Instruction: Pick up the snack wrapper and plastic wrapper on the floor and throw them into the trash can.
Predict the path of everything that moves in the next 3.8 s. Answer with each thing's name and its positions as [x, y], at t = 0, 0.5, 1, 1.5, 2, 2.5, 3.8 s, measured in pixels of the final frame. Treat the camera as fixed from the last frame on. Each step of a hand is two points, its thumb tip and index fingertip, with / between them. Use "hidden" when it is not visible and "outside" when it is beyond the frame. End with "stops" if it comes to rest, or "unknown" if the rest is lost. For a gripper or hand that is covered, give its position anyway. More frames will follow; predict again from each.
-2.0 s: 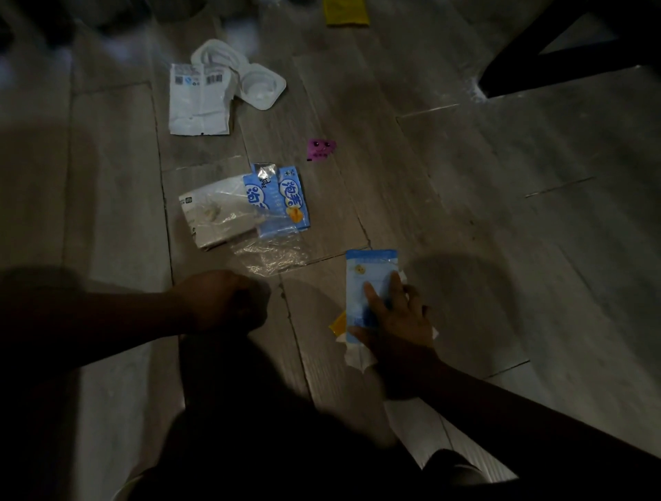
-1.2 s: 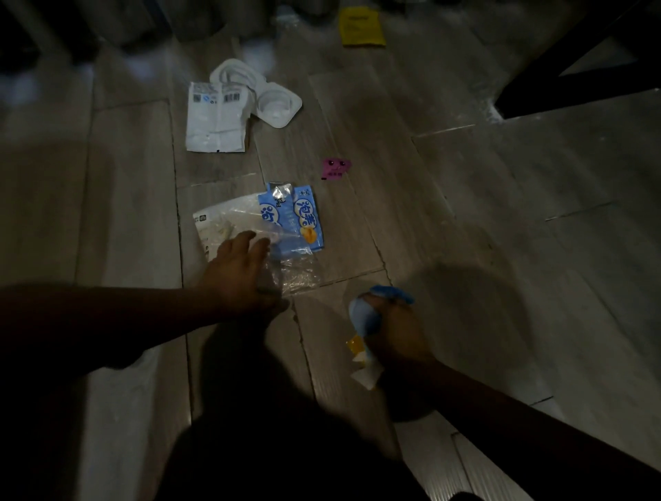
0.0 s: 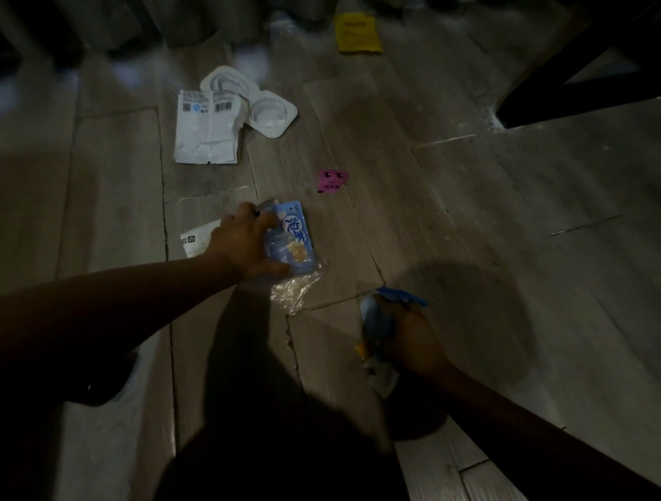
light blue wrapper bunched with tissue and orange wrapper: [382, 336] [382, 334] [374, 298] [344, 189] [332, 188] [333, 193] [384, 185]
blue and white snack wrapper with clear plastic: [264, 246] [264, 247] [266, 256] [268, 257] [270, 255] [275, 256] [244, 201]
left hand: [292, 271]/[280, 220] [292, 275]/[270, 200] [282, 270]/[273, 218] [281, 272]/[272, 220] [282, 270]/[274, 219] [284, 271]/[274, 220] [249, 182]/[234, 179]
right hand: [378, 334]/[372, 296] [379, 335]/[374, 297] [374, 293]/[371, 263] [337, 189]/[340, 159] [323, 188]/[327, 152] [332, 191]/[335, 163] [376, 187]/[370, 135]

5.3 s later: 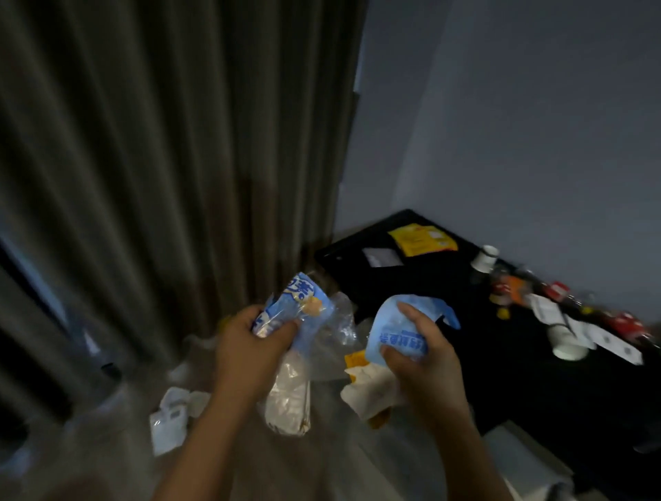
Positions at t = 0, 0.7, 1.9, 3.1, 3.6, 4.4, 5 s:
blue and white snack wrapper with clear plastic: [295, 343] outside hidden hidden hidden hidden hidden
left hand: [294, 323]/[284, 325] outside unknown

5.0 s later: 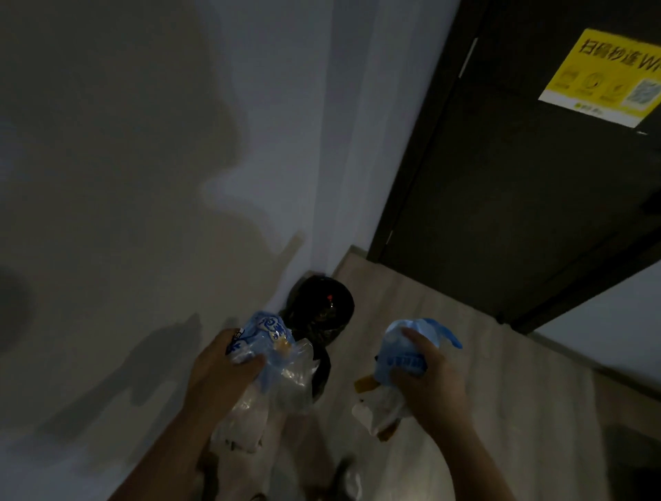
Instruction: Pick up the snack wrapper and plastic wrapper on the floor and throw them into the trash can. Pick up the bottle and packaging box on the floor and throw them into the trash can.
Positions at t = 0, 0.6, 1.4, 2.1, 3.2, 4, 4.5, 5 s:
light blue wrapper bunched with tissue and orange wrapper: [397, 372] [375, 304] [339, 348] [305, 356] [295, 322] hidden hidden hidden
blue and white snack wrapper with clear plastic: [264, 372] [290, 355] [287, 375] [281, 380] [281, 380] hidden hidden hidden
left hand: [258, 361]/[255, 350] [293, 328]/[279, 320] [286, 359]/[273, 352] [273, 369]/[274, 372] [272, 350]/[261, 343] outside unknown
right hand: [399, 366]/[406, 328] [375, 300]/[369, 280] [338, 348]/[335, 330] [303, 356]/[302, 340] [302, 329]/[294, 321] outside unknown

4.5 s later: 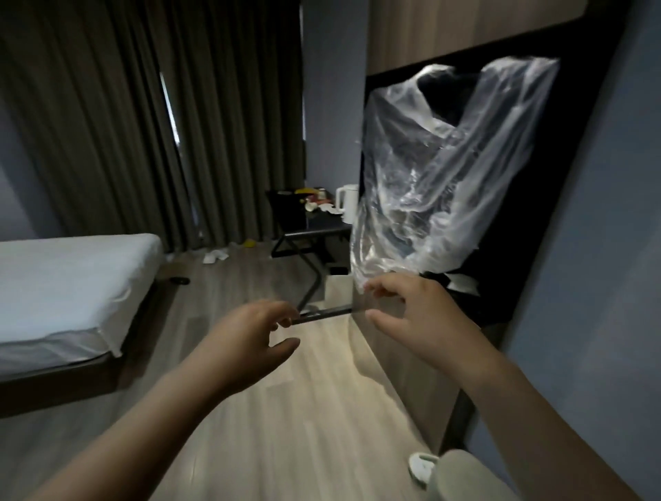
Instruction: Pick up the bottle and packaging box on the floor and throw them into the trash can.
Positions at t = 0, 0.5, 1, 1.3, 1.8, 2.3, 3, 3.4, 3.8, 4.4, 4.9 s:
left hand: [303, 338]/[306, 313] [214, 255]/[212, 240] [200, 237]/[199, 228] [177, 219]/[176, 213] [174, 208]/[175, 204] [175, 197]/[175, 195] [166, 194]/[165, 193] [173, 190]/[172, 190] [177, 188]/[177, 189] [170, 196]/[169, 198] [174, 217]/[171, 220]
right hand: [366, 313]/[359, 287] [257, 232]/[251, 218] [230, 216]/[225, 207] [206, 202]/[203, 195] [199, 198]/[198, 193] [199, 188]/[197, 184] [185, 186]/[184, 183] [191, 183]/[191, 180] [195, 183]/[194, 182] [188, 190]/[187, 190] [190, 205]/[189, 206]

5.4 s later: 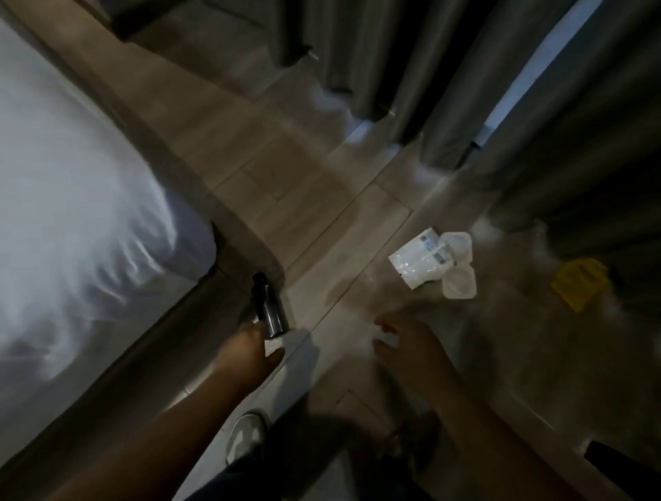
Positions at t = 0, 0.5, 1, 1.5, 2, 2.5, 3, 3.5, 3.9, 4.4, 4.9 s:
small dark bottle with black cap: [268, 308] [272, 308] [295, 307] [324, 295] [331, 287] [330, 287] [333, 290] [389, 286] [452, 284] [470, 282] [470, 281]
white pouch with barcode: [421, 258] [421, 258] [421, 258] [422, 255] [420, 255] [419, 255] [399, 288] [396, 300] stops
yellow pouch: [578, 283] [578, 283] [578, 283] [578, 283] [578, 283] [578, 283] [578, 283] [578, 283] [578, 283] [579, 283] [564, 279]
left hand: [284, 347]/[269, 324] [284, 309]/[265, 277] [303, 314]/[291, 277] [332, 299]/[322, 266] [338, 293]/[327, 261] [336, 292]/[326, 259] [340, 294]/[332, 259] [398, 292]/[395, 255] [458, 291]/[461, 256] [472, 291]/[480, 257] [473, 290]/[481, 256]
right hand: [371, 342]/[372, 320] [330, 316]/[328, 290] [357, 309]/[359, 284] [396, 285]/[409, 259] [394, 273]/[413, 253] [405, 263]/[405, 269] [392, 305]/[390, 301] [470, 297]/[474, 290] [527, 308]/[538, 301] [542, 303]/[555, 296] [533, 303]/[547, 288]

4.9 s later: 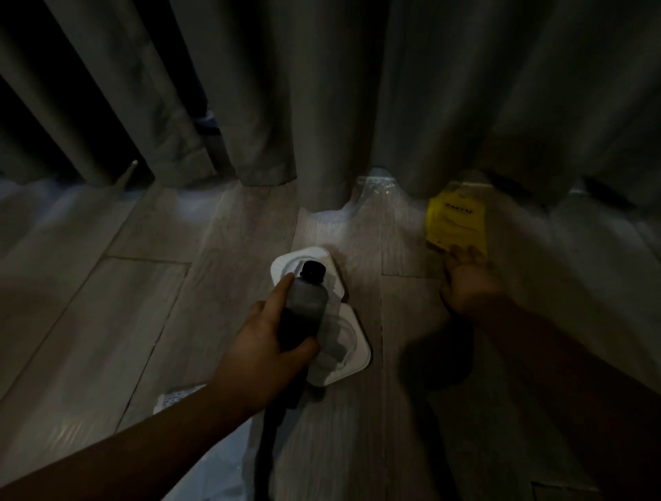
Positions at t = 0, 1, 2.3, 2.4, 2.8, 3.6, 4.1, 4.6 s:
small dark bottle with black cap: [302, 322] outside outside outside outside outside outside outside
yellow pouch: [456, 225] [401, 429] [409, 425] [411, 427] [336, 446] [156, 478] [165, 484] [181, 483]
left hand: [317, 335]/[289, 263] outside/[143, 458] outside/[104, 460] outside/[95, 467] outside/[51, 469] outside outside/[2, 474] outside/[65, 423]
right hand: [444, 282]/[445, 249] outside [356, 447]/[420, 387] [358, 448]/[423, 390] [292, 479]/[356, 385] outside/[204, 371] [143, 495]/[222, 374] [307, 380]/[345, 332]

